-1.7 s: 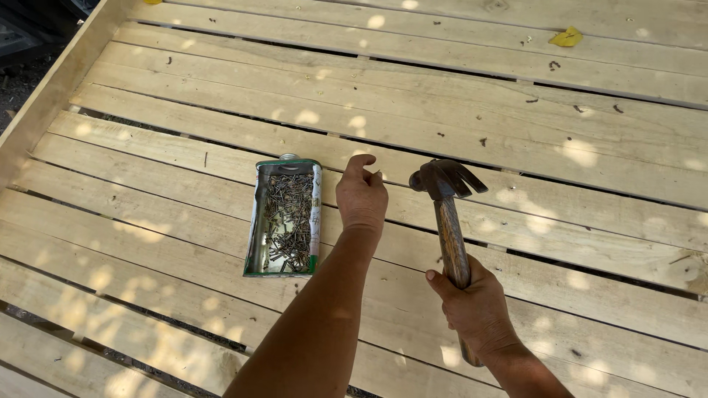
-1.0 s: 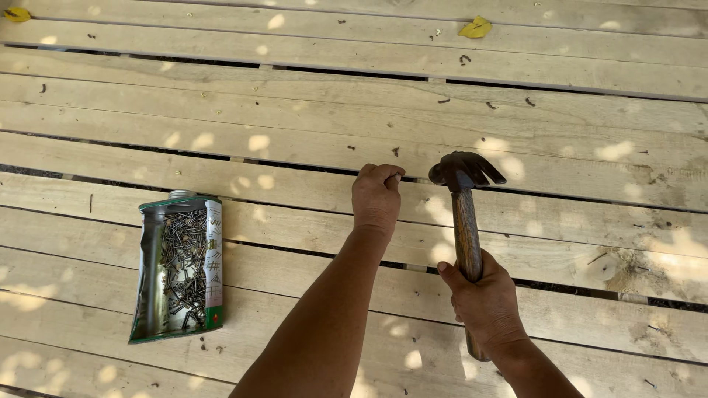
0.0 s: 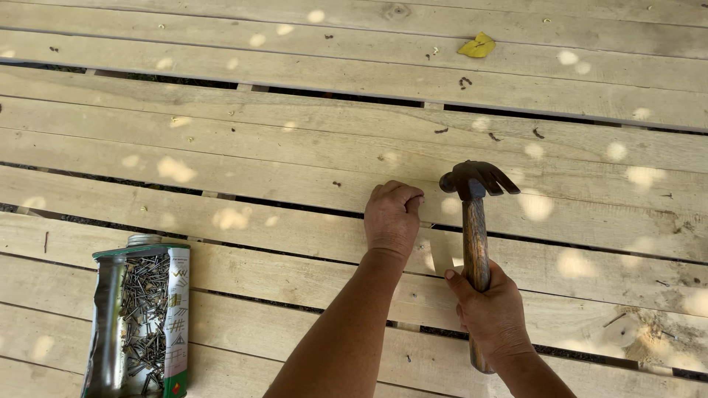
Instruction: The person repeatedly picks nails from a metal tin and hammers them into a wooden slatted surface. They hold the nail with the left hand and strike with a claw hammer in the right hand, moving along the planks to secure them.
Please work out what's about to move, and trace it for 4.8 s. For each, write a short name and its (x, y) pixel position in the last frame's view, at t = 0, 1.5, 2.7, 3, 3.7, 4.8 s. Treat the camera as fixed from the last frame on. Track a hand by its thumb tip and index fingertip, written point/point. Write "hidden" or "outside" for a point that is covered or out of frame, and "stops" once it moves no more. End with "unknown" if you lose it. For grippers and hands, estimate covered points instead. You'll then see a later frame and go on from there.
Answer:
claw hammer with wooden handle: (475, 228) (459, 234) (474, 208) (476, 211) (463, 224) (359, 298)
left hand: (420, 197)/(421, 199) (425, 199)/(421, 204) (403, 223)/(413, 203) (406, 226)/(411, 201) (404, 228)/(410, 202) (231, 271)/(229, 241)
right hand: (447, 272)/(458, 284) (443, 283)/(456, 294) (440, 263)/(458, 268) (451, 264)/(467, 273) (446, 270)/(462, 283) (338, 357)/(355, 366)

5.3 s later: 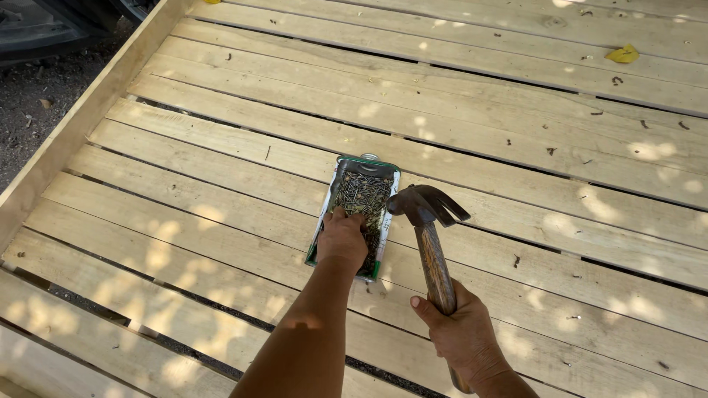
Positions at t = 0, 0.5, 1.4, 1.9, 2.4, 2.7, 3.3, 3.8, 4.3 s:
claw hammer with wooden handle: (431, 252) (369, 248) (363, 259) (387, 283) (379, 322) (379, 364) outside stops
green and white metal tin of nails: (356, 216) (276, 212) (243, 211) stops
small steel nail: hidden hidden hidden (287, 222) (337, 271) (344, 297) (347, 332) (349, 337) (349, 344)
left hand: (355, 237)/(365, 225) (283, 231)/(295, 224) (258, 224)/(264, 217) (284, 222)/(286, 217) (329, 276)/(340, 263) (342, 294)/(347, 281) (343, 327)/(348, 325) (345, 337)/(350, 334) (347, 341)/(350, 338)
right hand: (412, 296)/(430, 310) (347, 292)/(362, 306) (344, 304)/(358, 315) (367, 330)/(384, 344) (349, 368)/(364, 384) outside outside outside outside

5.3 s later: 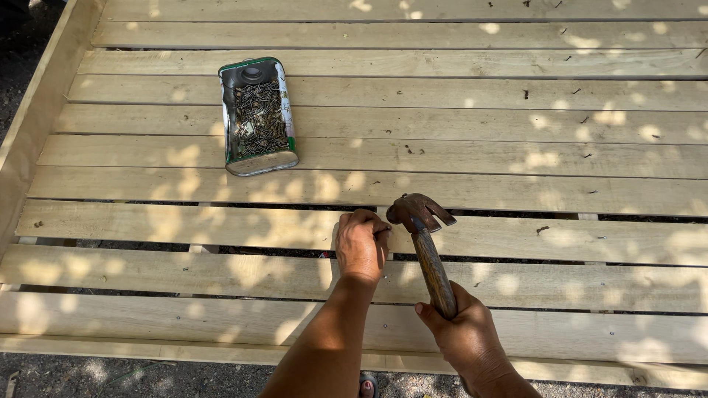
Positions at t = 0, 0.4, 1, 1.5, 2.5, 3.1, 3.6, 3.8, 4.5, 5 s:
claw hammer with wooden handle: (429, 259) (424, 262) (423, 255) (432, 256) (426, 258) (438, 254) (426, 256) (415, 247) (357, 190) (367, 186)
left hand: (387, 233)/(386, 231) (383, 234)/(384, 230) (371, 234)/(378, 230) (370, 233)/(377, 228) (367, 227)/(374, 226) (367, 228)/(374, 229) (368, 221)/(370, 225) (361, 216)/(364, 217) (292, 165)/(283, 140) (294, 153)/(298, 151)
right hand: (416, 302)/(426, 300) (417, 308)/(428, 308) (421, 301)/(435, 302) (422, 302)/(433, 305) (422, 303)/(431, 300) (423, 301)/(433, 298) (415, 301)/(424, 297) (402, 290)/(412, 293) (343, 234)/(353, 240) (352, 226)/(362, 233)

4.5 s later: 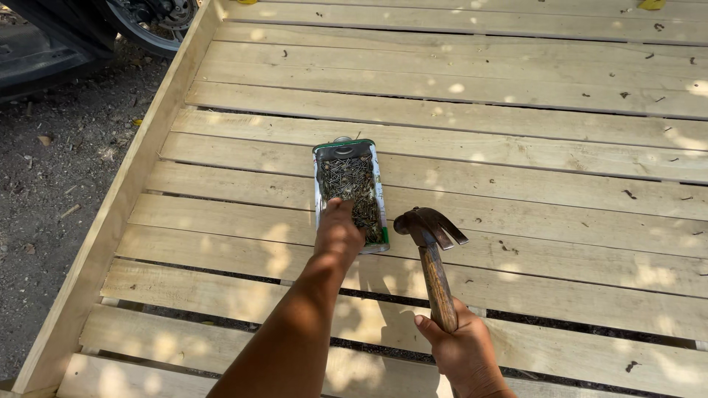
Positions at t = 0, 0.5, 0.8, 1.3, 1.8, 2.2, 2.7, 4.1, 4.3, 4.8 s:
claw hammer with wooden handle: (434, 271) (447, 270) (457, 274) (476, 278) (507, 296) (515, 301) (535, 313) (511, 316) (498, 319) (504, 313)
small steel nail: hidden hidden hidden hidden hidden (423, 233) (452, 269) (459, 276) (457, 274) (453, 272)
left hand: (359, 229)/(351, 202) (363, 219)/(367, 216) (357, 207)/(364, 202) (344, 214)/(353, 207) (326, 219)/(330, 213) (416, 230)/(421, 223) (453, 272)/(457, 266) (458, 280)/(457, 280) (458, 276)/(453, 279) (448, 281)/(451, 264)
right hand: (417, 317)/(428, 325) (428, 312)/(440, 321) (434, 315)/(451, 327) (453, 321)/(468, 333) (485, 339)/(498, 353) (490, 344)/(506, 361) (510, 358)/(527, 374) (495, 362)/(502, 361) (493, 367)/(501, 362) (498, 362)/(507, 355)

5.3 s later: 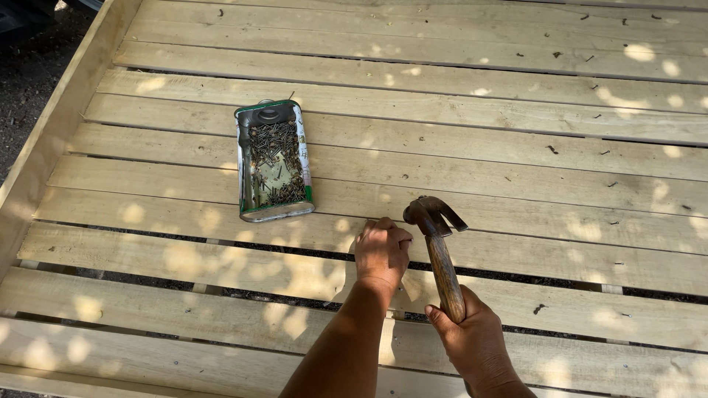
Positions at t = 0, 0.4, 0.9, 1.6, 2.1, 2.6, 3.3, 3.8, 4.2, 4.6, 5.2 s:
claw hammer with wooden handle: (441, 261) (444, 266) (442, 273) (436, 268) (434, 265) (432, 263) (462, 251) (467, 233) (458, 250) (451, 262) (436, 253)
left hand: (405, 242)/(408, 242) (397, 232)/(397, 227) (399, 238)/(401, 237) (400, 238)/(399, 236) (400, 235)/(400, 236) (378, 242)/(383, 236) (378, 232)/(386, 233) (381, 233)/(386, 234) (378, 250)/(385, 241) (379, 247)/(384, 239) (371, 228)/(378, 224)
right hand: (426, 306)/(435, 307) (427, 310)/(440, 308) (428, 318)/(439, 319) (427, 316)/(438, 316) (430, 314)/(440, 313) (425, 311)/(437, 311) (426, 296)/(438, 306) (435, 282)/(449, 293) (437, 302)/(454, 306) (439, 310)/(454, 307) (413, 295)/(427, 306)

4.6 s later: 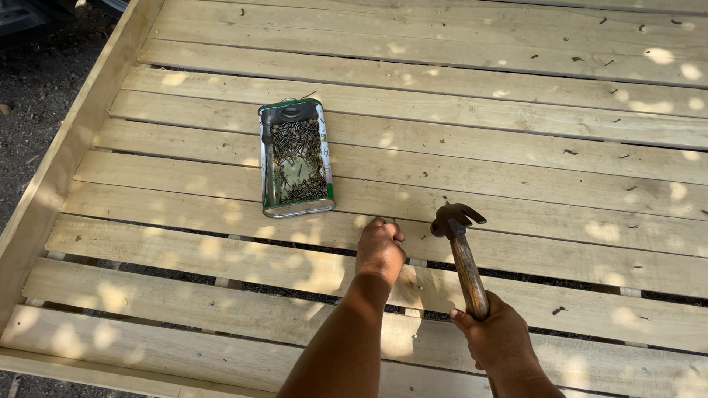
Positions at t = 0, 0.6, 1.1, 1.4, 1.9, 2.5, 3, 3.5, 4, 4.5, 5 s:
claw hammer with wooden handle: (466, 263) (452, 254) (404, 223) (398, 220) (410, 211) (424, 217) (428, 221) (438, 219) (457, 226) (437, 229) (441, 225)
left hand: (393, 247)/(398, 240) (386, 228)/(393, 224) (322, 193)/(311, 163) (338, 189)/(340, 179) (321, 179)/(330, 170) (306, 214)/(316, 206) (318, 181)/(323, 177) (309, 175)/(314, 175) (305, 208)/(307, 192) (311, 198)/(297, 190) (307, 183)/(313, 179)
right hand: (453, 311)/(467, 308) (429, 295)/(442, 307) (381, 264)/(394, 277) (376, 257)/(390, 270) (383, 249)/(399, 264) (395, 255)/(408, 271) (401, 261)/(409, 277) (410, 258)/(424, 274) (429, 267)/(444, 281) (412, 269)/(429, 282) (414, 262)/(431, 280)

